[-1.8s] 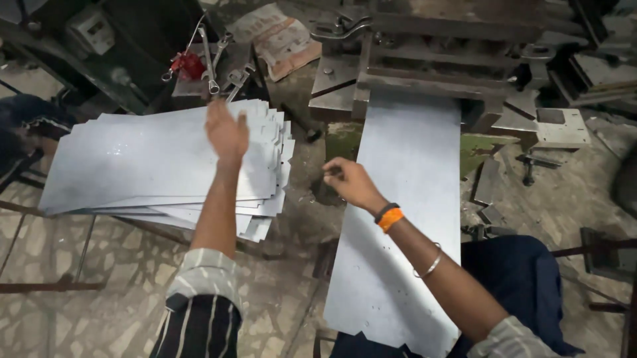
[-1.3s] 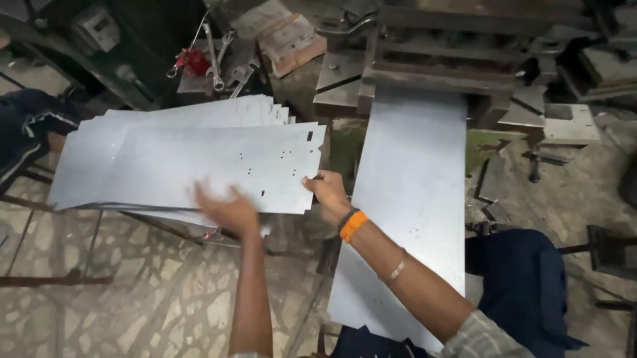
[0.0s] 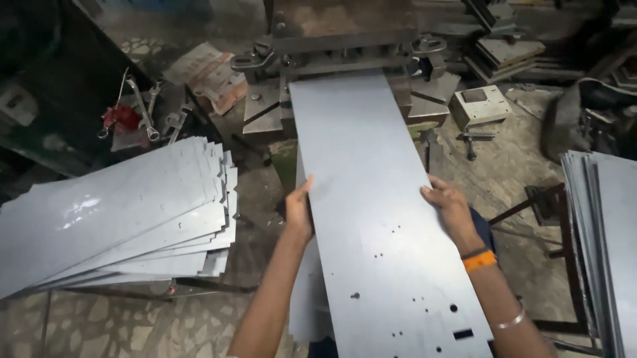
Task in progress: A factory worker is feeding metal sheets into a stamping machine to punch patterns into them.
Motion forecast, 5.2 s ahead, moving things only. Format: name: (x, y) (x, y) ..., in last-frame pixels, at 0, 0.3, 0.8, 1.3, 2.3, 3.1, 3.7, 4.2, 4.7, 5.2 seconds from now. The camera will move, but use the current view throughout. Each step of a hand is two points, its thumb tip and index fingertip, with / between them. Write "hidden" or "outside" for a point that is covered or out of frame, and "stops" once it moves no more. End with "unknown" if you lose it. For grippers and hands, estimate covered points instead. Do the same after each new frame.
punched metal sheet: (373, 214) (370, 200) (349, 123) (345, 109) (352, 110) (353, 143) (354, 242) (324, 238) (401, 135) (401, 135)
punched metal sheet: (108, 207) (108, 207) (108, 207) (108, 207) (108, 207) (108, 207) (108, 207) (108, 207) (77, 222) (105, 221)
left hand: (307, 180)/(316, 180) (299, 163)/(314, 157) (309, 122)/(304, 122) (308, 110)/(304, 109) (316, 111)/(310, 108) (321, 137)/(316, 135) (324, 248)/(321, 228) (315, 241)/(306, 228) (176, 182)/(151, 184) (143, 241)/(122, 260)
right hand: (421, 191)/(426, 203) (423, 181)/(430, 197) (389, 104)/(389, 103) (384, 93)/(388, 92) (383, 101)/(387, 94) (398, 134)/(405, 122) (414, 241)/(416, 213) (393, 225)/(398, 203) (270, 192)/(263, 177) (229, 199)/(235, 197)

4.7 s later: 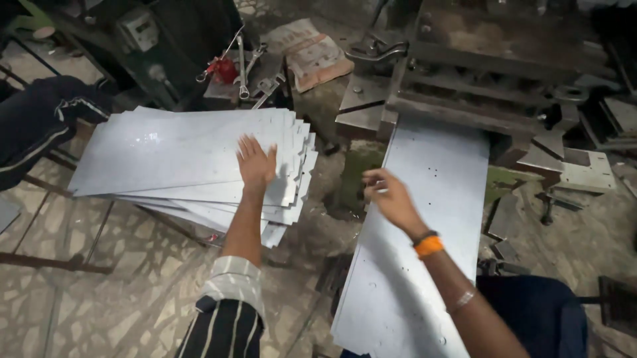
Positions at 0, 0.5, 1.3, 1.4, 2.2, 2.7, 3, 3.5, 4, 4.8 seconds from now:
punched metal sheet: (184, 151) (205, 159) (472, 257) (493, 262) (513, 131) (503, 131) (494, 131) (490, 136) (489, 184) (471, 224)
left hand: (276, 146)/(252, 139) (231, 190)/(208, 200) (425, 272)/(412, 260) (448, 272)/(431, 255) (462, 126)/(454, 118) (455, 121)/(447, 119) (454, 121)/(443, 120) (447, 124)/(438, 123) (440, 176)/(430, 162) (368, 163)/(364, 154)
right hand: (368, 192)/(367, 174) (313, 179)/(317, 178) (500, 258)/(497, 234) (525, 261)/(519, 251) (553, 134)/(555, 126) (542, 133)/(546, 126) (537, 137)/(539, 132) (532, 139)/(534, 135) (533, 189)/(536, 177) (497, 211)/(507, 198)

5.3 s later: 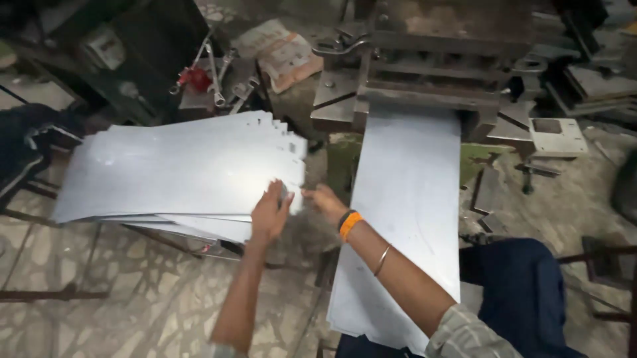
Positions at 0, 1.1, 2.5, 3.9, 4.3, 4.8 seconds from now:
punched metal sheet: (184, 174) (415, 233) (420, 133) (425, 127) stops
left hand: (292, 194)/(279, 184) (405, 244)/(395, 231) (394, 111)/(388, 108) (395, 111)/(391, 109) stops
right hand: (306, 191)/(320, 187) (490, 253)/(487, 242) (475, 115)/(477, 111) (478, 116)/(481, 112) (473, 117)/(477, 115) (474, 119)/(479, 118)

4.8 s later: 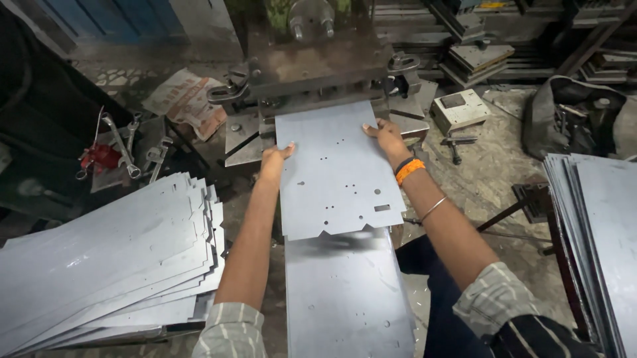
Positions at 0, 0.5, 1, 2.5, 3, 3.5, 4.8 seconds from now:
punched metal sheet: (333, 147) (331, 156) (360, 285) (352, 278) stops
punched metal sheet: (99, 249) (99, 249) hidden (128, 282) (308, 292) (364, 237) (335, 141)
left hand: (295, 146)/(290, 145) (291, 158)/(284, 152) (316, 329)/(316, 305) (96, 336)/(126, 321) (269, 345)/(261, 321) (335, 267)/(321, 253) (295, 139)/(290, 135)
right hand: (367, 128)/(371, 125) (370, 138)/(373, 131) (411, 307)/(408, 279) (226, 316)/(227, 314) (402, 264)/(377, 270) (421, 246)/(417, 227) (374, 125)/(375, 117)

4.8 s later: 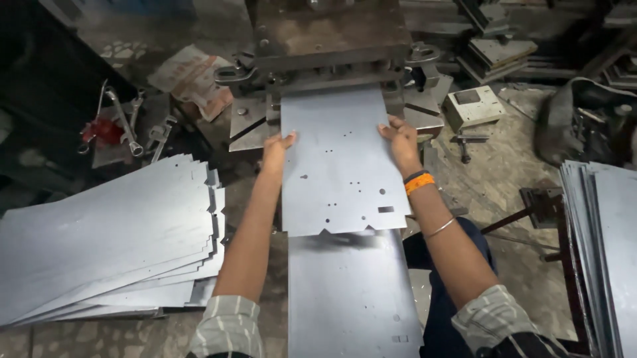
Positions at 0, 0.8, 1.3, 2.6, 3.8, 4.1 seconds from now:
punched metal sheet: (338, 139) (338, 138) (341, 141) (349, 253) (361, 282) (361, 282)
punched metal sheet: (105, 224) (105, 224) (105, 224) (105, 224) (135, 281) (205, 305)
left hand: (296, 135)/(292, 131) (295, 134)/(292, 131) (296, 137)/(291, 136) (306, 284)/(295, 262) (99, 332)/(118, 312) (177, 327)/(162, 317)
right hand: (380, 126)/(382, 118) (377, 126)/(378, 121) (379, 132)/(382, 127) (389, 275)/(394, 255) (232, 284)/(238, 280) (347, 253)/(331, 267)

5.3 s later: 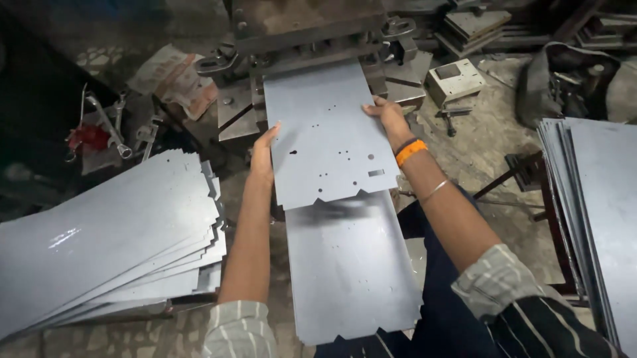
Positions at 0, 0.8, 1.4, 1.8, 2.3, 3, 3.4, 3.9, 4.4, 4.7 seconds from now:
punched metal sheet: (326, 119) (330, 116) (328, 112) (329, 113) (329, 115) (349, 217) (357, 237) (345, 204) (340, 221) (340, 221)
left hand: (276, 126)/(279, 126) (293, 115)/(285, 113) (290, 112)/(283, 112) (291, 115)/(286, 114) (289, 117)/(284, 115) (304, 261)/(306, 246) (310, 290)/(314, 273) (306, 237)/(294, 222) (166, 217)/(138, 213) (196, 235)/(166, 234)
right hand: (363, 107)/(367, 97) (366, 103)/(369, 92) (366, 103)/(369, 94) (368, 106)/(371, 97) (366, 106)/(369, 94) (402, 257)/(398, 228) (414, 284)/(409, 254) (394, 221)/(396, 211) (292, 249)/(287, 235) (230, 245)/(242, 234)

